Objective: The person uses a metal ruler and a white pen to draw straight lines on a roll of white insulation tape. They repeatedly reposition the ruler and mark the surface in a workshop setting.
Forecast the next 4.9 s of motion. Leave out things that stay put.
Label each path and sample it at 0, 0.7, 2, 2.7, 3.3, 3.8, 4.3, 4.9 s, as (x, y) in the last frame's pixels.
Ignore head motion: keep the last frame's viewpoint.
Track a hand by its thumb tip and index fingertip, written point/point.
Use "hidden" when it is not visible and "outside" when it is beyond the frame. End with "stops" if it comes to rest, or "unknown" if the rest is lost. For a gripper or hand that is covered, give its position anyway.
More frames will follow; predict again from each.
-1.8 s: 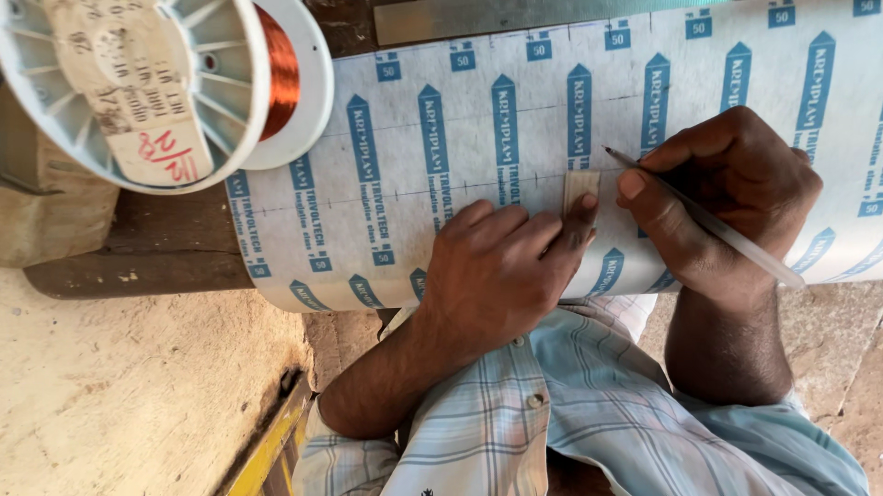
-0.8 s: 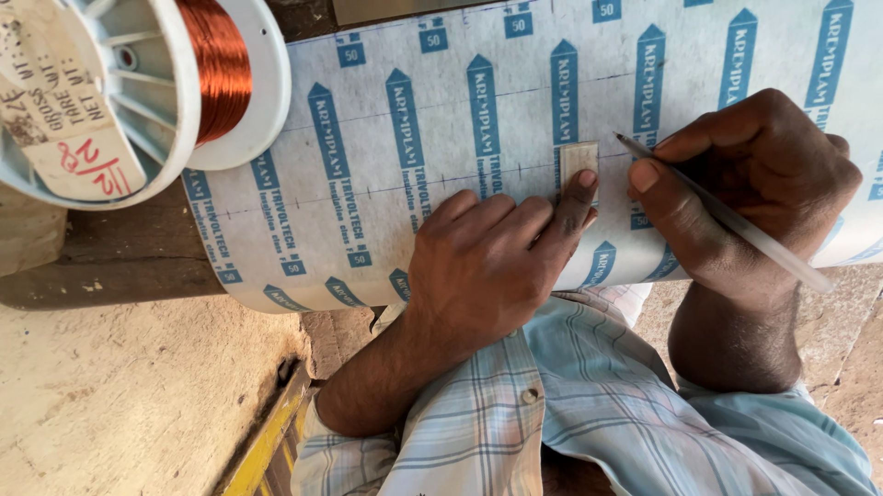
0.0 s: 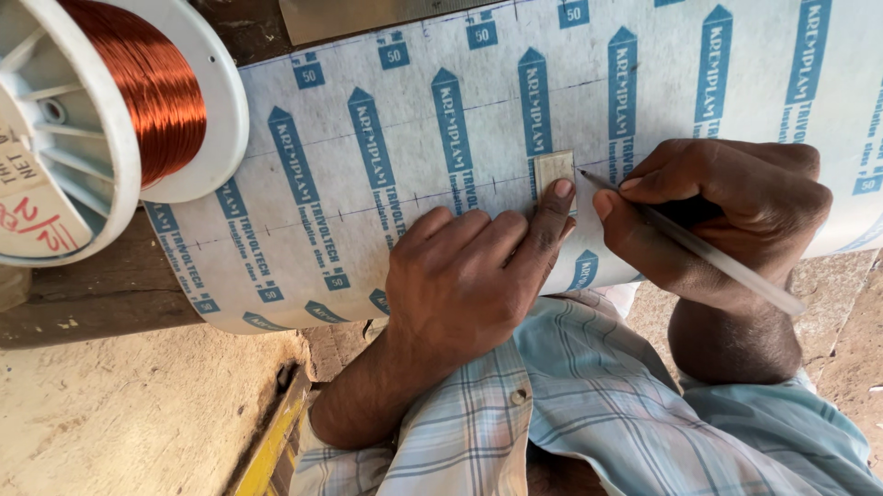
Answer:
white pen: (693, 242) (697, 232) (732, 220) (735, 224) (731, 232) (721, 234) (717, 232) (779, 187)
small off-white rectangular template piece: (555, 176) (552, 177) (582, 171) (583, 169) (582, 168) (580, 169) (580, 170) (588, 210)
left hand: (563, 233)/(564, 182) (562, 229)/(564, 180) (587, 231)/(592, 174) (586, 227)/(594, 174) (592, 227)/(597, 172) (588, 225)/(594, 173) (590, 226)/(595, 172) (590, 262)/(598, 219)
right hand: (608, 191)/(642, 192) (619, 180)/(644, 188) (643, 159)/(685, 160) (649, 171)/(682, 166) (630, 173)/(672, 175) (624, 178)/(667, 181) (627, 176)/(662, 183) (697, 123)/(723, 125)

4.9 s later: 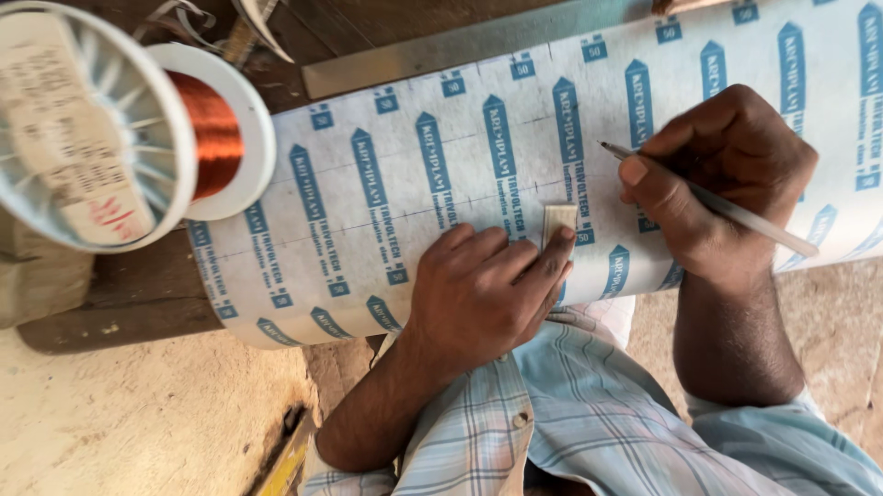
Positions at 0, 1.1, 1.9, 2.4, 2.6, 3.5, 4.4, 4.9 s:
white pen: (709, 200) (555, 77) (470, 53) (476, 60) (456, 84) (728, 171) (715, 145) (684, 140)
small off-white rectangular template piece: (559, 225) (501, 236) (494, 229) (492, 236) (491, 232) (481, 216) (456, 208) hidden
metal ruler: (510, 36) (510, 36) (490, 31) (496, 30) (483, 52) (691, 212) (663, 162) (622, 154)
left hand: (564, 270)/(567, 232) (511, 288)/(502, 254) (507, 278)/(500, 249) (505, 283)/(497, 250) (500, 281)/(495, 249) (502, 249)/(501, 219) outside (635, 337)/(618, 221)
right hand: (639, 151)/(661, 152) (503, 68)/(479, 31) (411, 94)/(409, 37) (423, 72)/(437, 33) (389, 93)/(404, 60) (670, 162)/(678, 114) (654, 129)/(682, 77) (617, 130)/(652, 73)

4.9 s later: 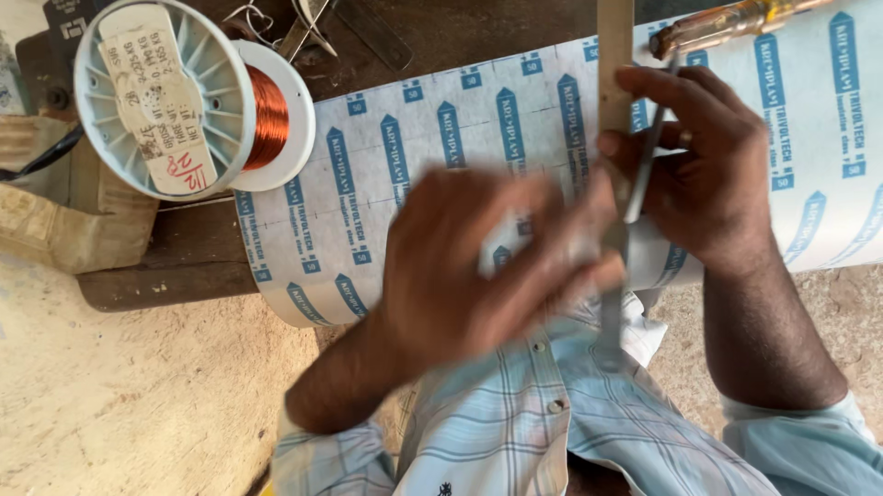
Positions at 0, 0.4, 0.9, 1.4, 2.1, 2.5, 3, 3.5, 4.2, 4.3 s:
white pen: (653, 138) (655, 149) (682, 140) (688, 144) (688, 148) (691, 146) (693, 154) (721, 139) (718, 139) (713, 141)
metal ruler: (614, 158) (544, 188) (559, 183) (564, 178) stops
left hand: (599, 302)/(579, 195) (550, 224)/(534, 89) (559, 208)/(541, 46) (568, 207)/(546, 46) (571, 203)/(550, 42) unknown
right hand: (596, 129)/(623, 80) (611, 113)/(618, 99) (626, 106)/(636, 91) (627, 110)/(639, 100) (632, 116)/(643, 97) (634, 112)/(645, 96) (644, 126)/(652, 112) (688, 91)/(660, 83) (684, 98)/(684, 72) (677, 103)/(685, 80)

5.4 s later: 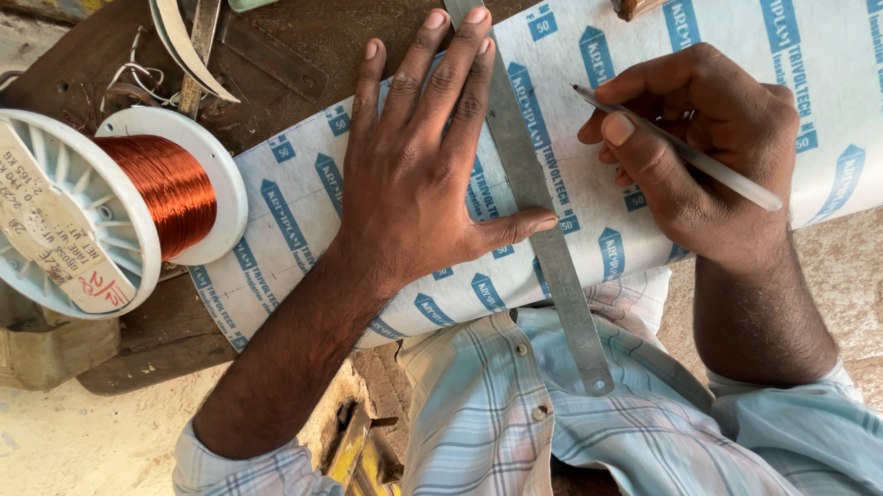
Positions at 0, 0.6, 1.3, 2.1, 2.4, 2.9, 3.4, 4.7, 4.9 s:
white pen: (676, 146) (665, 143) (576, 64) (643, 152) (583, 98) (681, 150) (675, 144) (600, 103) (560, 90)
metal ruler: hidden (532, 191) (524, 193) (527, 193) (524, 194) (525, 197) (505, 201) (501, 206) (498, 206)
right hand: (618, 115)/(620, 94) (617, 118)/(604, 96) (522, 63)/(529, 46) (580, 150)/(582, 153) (548, 93)/(550, 83) (618, 144)/(618, 123) (623, 119)/(635, 104) (546, 104)/(555, 86) (509, 100)/(513, 77)

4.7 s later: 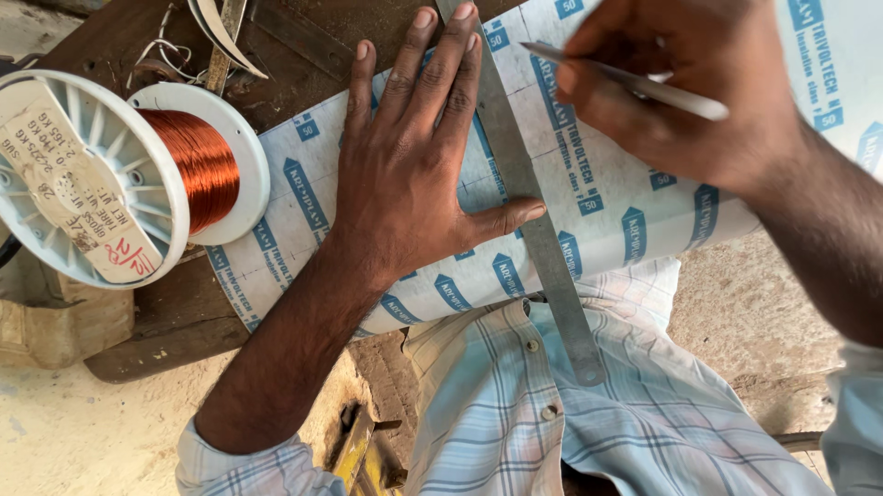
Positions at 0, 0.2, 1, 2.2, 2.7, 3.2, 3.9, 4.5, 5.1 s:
white pen: (625, 79) (587, 65) (587, 57) (623, 174) (580, 21) (664, 136) (658, 135) (666, 135) (668, 134)
metal ruler: (521, 186) (518, 186) (520, 186) (520, 184) (522, 185) (510, 192) (497, 197) stops
left hand: (538, 214)/(468, 43) (540, 214)/(464, 46) (540, 215)/(466, 43) (538, 211)/(466, 42) (539, 213)/(468, 46) (521, 220)/(450, 49) (507, 226)/(439, 54) stops
right hand: (572, 80)/(581, 63) (536, 76)/(540, 53) (550, 66)/(557, 47) (578, 180)/(589, 178) (530, 40)/(529, 40) (604, 138)/(618, 116) (609, 128)/(626, 107) stops

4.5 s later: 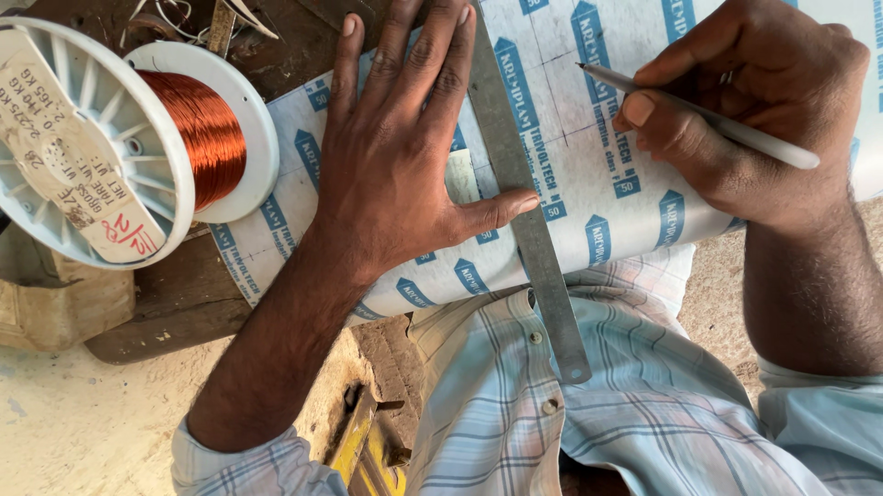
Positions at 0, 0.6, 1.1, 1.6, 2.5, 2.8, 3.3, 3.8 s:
white pen: (697, 113) (699, 112) (638, 82) (611, 57) (607, 45) (607, 45) (577, 36) (611, 118)
right hand: (640, 106)/(660, 83) (640, 101)/(660, 82) (580, 67)/(594, 51) (562, 64)/(575, 44) (557, 53)/(565, 34) (554, 52)/(566, 36) (525, 38)/(535, 23) (553, 126)/(574, 115)

